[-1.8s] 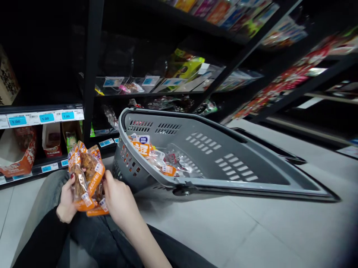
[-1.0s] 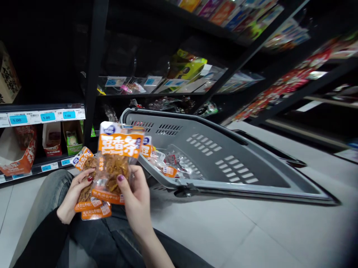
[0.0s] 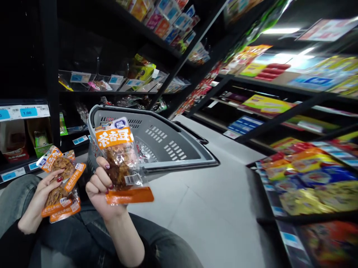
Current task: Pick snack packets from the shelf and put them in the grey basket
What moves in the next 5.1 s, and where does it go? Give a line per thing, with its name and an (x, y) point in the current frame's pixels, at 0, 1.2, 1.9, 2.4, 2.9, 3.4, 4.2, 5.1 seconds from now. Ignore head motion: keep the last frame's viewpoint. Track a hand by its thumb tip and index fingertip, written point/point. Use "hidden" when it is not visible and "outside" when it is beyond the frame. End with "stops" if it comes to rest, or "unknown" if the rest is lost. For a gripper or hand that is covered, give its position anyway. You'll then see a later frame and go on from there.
bunch of orange snack packets: (60, 186) (61, 186) (61, 185) (65, 185) (66, 187) (64, 192) (60, 182) (61, 184)
orange snack packet: (120, 162) (127, 163) (71, 188) (67, 187) (67, 188) (66, 185) (106, 167) (114, 154)
left hand: (63, 179)/(63, 170) (63, 180)/(64, 170) (66, 185)/(66, 184) (62, 181)/(64, 174) (64, 180)/(60, 170) (65, 179)/(63, 174) (62, 176)/(58, 170) (63, 178)/(60, 171)
right hand: (107, 166)/(109, 171) (107, 162)/(111, 172) (78, 170)/(81, 167) (76, 170)/(78, 153) (74, 170)/(71, 161) (68, 178)/(71, 170) (102, 163)/(92, 175) unknown

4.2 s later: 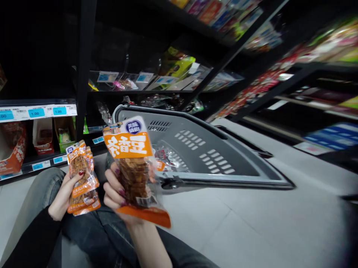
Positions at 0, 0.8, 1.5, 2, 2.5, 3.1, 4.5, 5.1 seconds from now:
bunch of orange snack packets: (82, 179) (83, 180) (85, 182) (88, 184) (83, 183) (77, 185) (84, 185) (85, 186)
orange snack packet: (135, 171) (141, 158) (144, 152) (145, 152) (145, 152) (145, 152) (145, 152) hidden
orange snack packet: hidden hidden hidden (88, 173) (104, 162) (98, 179) (200, 151) (145, 149)

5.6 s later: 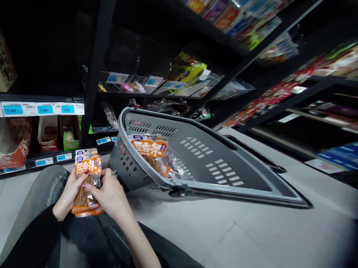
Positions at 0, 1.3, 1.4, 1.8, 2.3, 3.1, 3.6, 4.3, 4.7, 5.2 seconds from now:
bunch of orange snack packets: (87, 184) (89, 178) (89, 177) (89, 178) (89, 178) (90, 179) (95, 183) (84, 173) (90, 173) (89, 174)
orange snack packet: (88, 185) (141, 188) (147, 191) (146, 193) (231, 192) (144, 144) (148, 148) stops
orange snack packet: hidden hidden hidden hidden hidden hidden (96, 185) (107, 179) (154, 205) (139, 195)
left hand: (88, 172)/(85, 166) (93, 178)/(90, 167) (93, 177)/(91, 167) (94, 178)/(91, 168) (94, 179)/(91, 168) (95, 180)/(91, 169) (93, 180)/(93, 170) (94, 177)/(93, 170) stops
right hand: (88, 183)/(99, 176) (129, 178)/(121, 174) (136, 182)/(122, 181) (157, 172)/(124, 178) (204, 170)/(184, 169) (154, 161)/(155, 165) (102, 183)/(106, 187) (121, 178)/(121, 186) (171, 204)/(132, 198) (142, 179)/(124, 187)

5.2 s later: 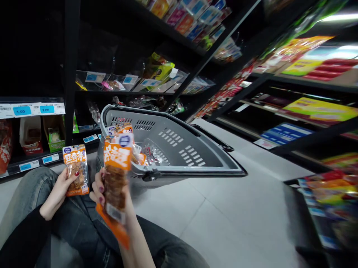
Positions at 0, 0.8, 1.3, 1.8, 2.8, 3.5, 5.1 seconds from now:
bunch of orange snack packets: (76, 171) (78, 174) (75, 164) (85, 173) (76, 173) (76, 175) (134, 144)
orange snack packet: (116, 182) (80, 175) (76, 164) (87, 173) (111, 202) (106, 179) hidden
left hand: (79, 173)/(78, 166) (84, 181)/(79, 171) (71, 169)/(77, 164) (77, 177)/(78, 164) (80, 181)/(83, 172) (81, 183)/(81, 173) (125, 143)/(129, 147)
right hand: (118, 168)/(105, 177) (91, 173)/(89, 174) (74, 182)/(82, 165) (83, 177)/(82, 169) (115, 187)/(103, 177) (114, 174)/(115, 170) unknown

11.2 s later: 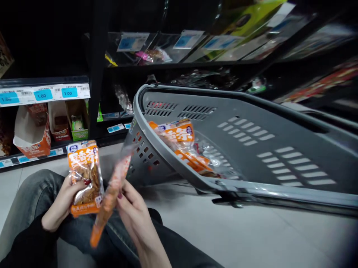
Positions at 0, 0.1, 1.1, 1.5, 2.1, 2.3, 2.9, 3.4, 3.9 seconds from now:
orange snack packet: (112, 195) (131, 200) (140, 202) (132, 187) (90, 184) (91, 186) hidden hidden hidden
bunch of orange snack packets: (85, 179) (83, 178) (77, 174) (79, 188) (94, 182) (94, 185) (84, 184) (86, 185) (87, 186)
left hand: (89, 182)/(88, 174) (86, 180)/(85, 173) (79, 177)/(78, 169) (74, 188)/(86, 171) (91, 185)/(91, 179) (97, 187)/(97, 183) (84, 172)/(88, 171) (86, 173)/(89, 171) (88, 175)/(91, 174)
right hand: (117, 191)/(110, 191) (131, 194)/(115, 195) (155, 194)/(112, 196) (135, 191)/(138, 193) (107, 192)/(110, 186) (98, 196)/(107, 185) (131, 192)/(128, 189) (128, 190)/(129, 190) (129, 184)/(131, 190)

